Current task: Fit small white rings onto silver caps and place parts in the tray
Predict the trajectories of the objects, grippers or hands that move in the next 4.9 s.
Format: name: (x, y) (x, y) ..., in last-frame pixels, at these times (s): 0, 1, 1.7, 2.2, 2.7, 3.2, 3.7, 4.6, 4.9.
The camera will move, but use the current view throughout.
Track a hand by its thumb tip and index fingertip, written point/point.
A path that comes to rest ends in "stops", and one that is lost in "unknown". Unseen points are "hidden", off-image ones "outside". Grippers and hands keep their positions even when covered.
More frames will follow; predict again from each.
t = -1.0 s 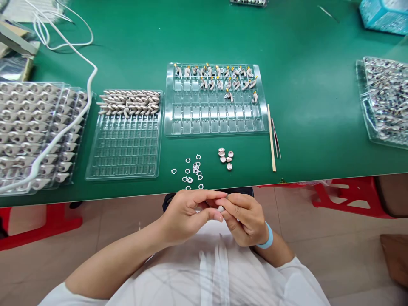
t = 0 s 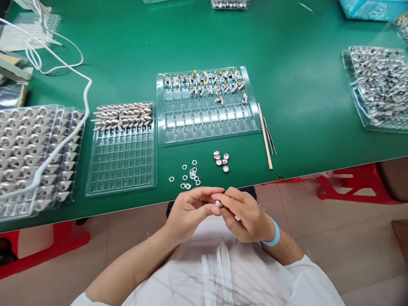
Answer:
left hand: (221, 208)/(222, 192) (222, 213)/(224, 197) (225, 213)/(224, 200) (222, 210)/(222, 200) (223, 204)/(224, 193) (225, 209)/(222, 195) (224, 209)/(224, 204) (215, 201)/(224, 201) (217, 199)/(219, 198)
right hand: (225, 212)/(214, 198) (225, 211)/(214, 201) (225, 214)/(216, 201) (224, 211)/(214, 197) (226, 206)/(215, 191) (228, 206)/(221, 191) (231, 211)/(223, 197) (230, 205)/(221, 192) (229, 202)/(220, 190)

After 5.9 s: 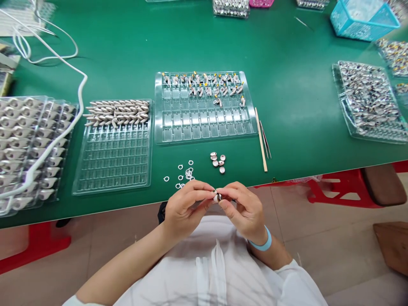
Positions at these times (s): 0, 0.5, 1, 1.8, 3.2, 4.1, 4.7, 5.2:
right hand: (223, 202)/(218, 191) (227, 201)/(222, 191) (229, 197)/(223, 189) (227, 196)/(222, 192) (227, 194)/(216, 188) (225, 193)/(213, 188) (226, 194)/(215, 189) (227, 197)/(216, 191)

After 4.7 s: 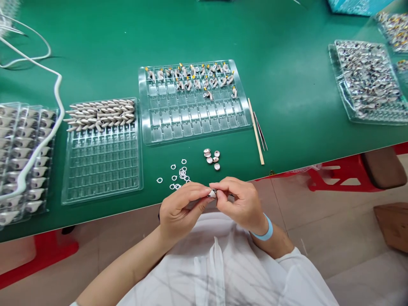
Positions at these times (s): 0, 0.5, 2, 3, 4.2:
left hand: (210, 200)/(213, 194) (209, 201)/(214, 196) (207, 197)/(210, 192) (197, 200)/(211, 197) (198, 199)/(211, 197)
right hand: (221, 192)/(209, 188) (222, 194)/(210, 189) (216, 198)/(209, 187) (216, 200)/(211, 191) (215, 202)/(209, 192)

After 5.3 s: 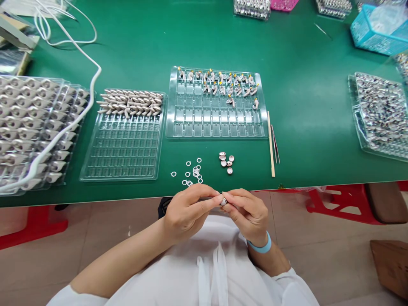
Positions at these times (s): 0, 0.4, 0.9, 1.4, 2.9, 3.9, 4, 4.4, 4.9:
right hand: (227, 207)/(225, 196) (227, 207)/(225, 197) (227, 206)/(224, 195) (226, 206)/(222, 195) (226, 210)/(220, 196) (226, 208)/(219, 194) (227, 209)/(220, 194) (223, 209)/(219, 191) (230, 202)/(223, 187)

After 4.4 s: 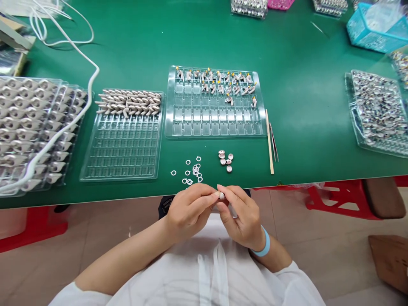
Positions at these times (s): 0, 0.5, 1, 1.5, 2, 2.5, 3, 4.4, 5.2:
small silver earbud-shaped part: (221, 196) (226, 191) (225, 195) (224, 198) (224, 199) (224, 203) (224, 206) stops
left hand: (213, 199)/(221, 199) (218, 196)/(228, 195) (219, 199)/(221, 191) (222, 201)/(222, 194) (222, 202)/(224, 202) (222, 206)/(223, 205) (223, 210)/(224, 209) (223, 206)/(223, 205) (222, 208)/(221, 205)
right hand: (223, 205)/(219, 188) (230, 198)/(223, 184) (229, 203)/(221, 189) (229, 205)/(224, 189) (228, 206)/(223, 187) (229, 209)/(222, 193) (229, 214)/(223, 198) stops

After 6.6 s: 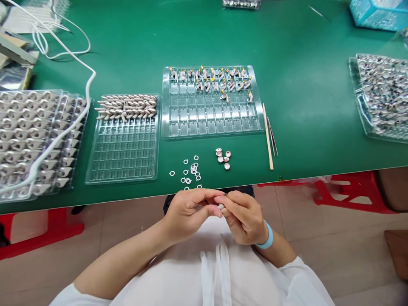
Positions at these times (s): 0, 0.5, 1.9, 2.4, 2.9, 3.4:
small silver earbud-shaped part: (221, 207) (218, 204) (221, 195) (222, 197) (221, 199) (222, 203)
left hand: (221, 208)/(224, 197) (218, 204)/(224, 195) (222, 198)/(223, 194) (222, 199)/(224, 198) (221, 201)/(222, 202) (222, 205)/(222, 206)
right hand: (226, 213)/(218, 199) (225, 209)/(215, 196) (225, 202)/(221, 184) (226, 204)/(219, 188) (225, 205)/(217, 193) (225, 209)/(215, 198)

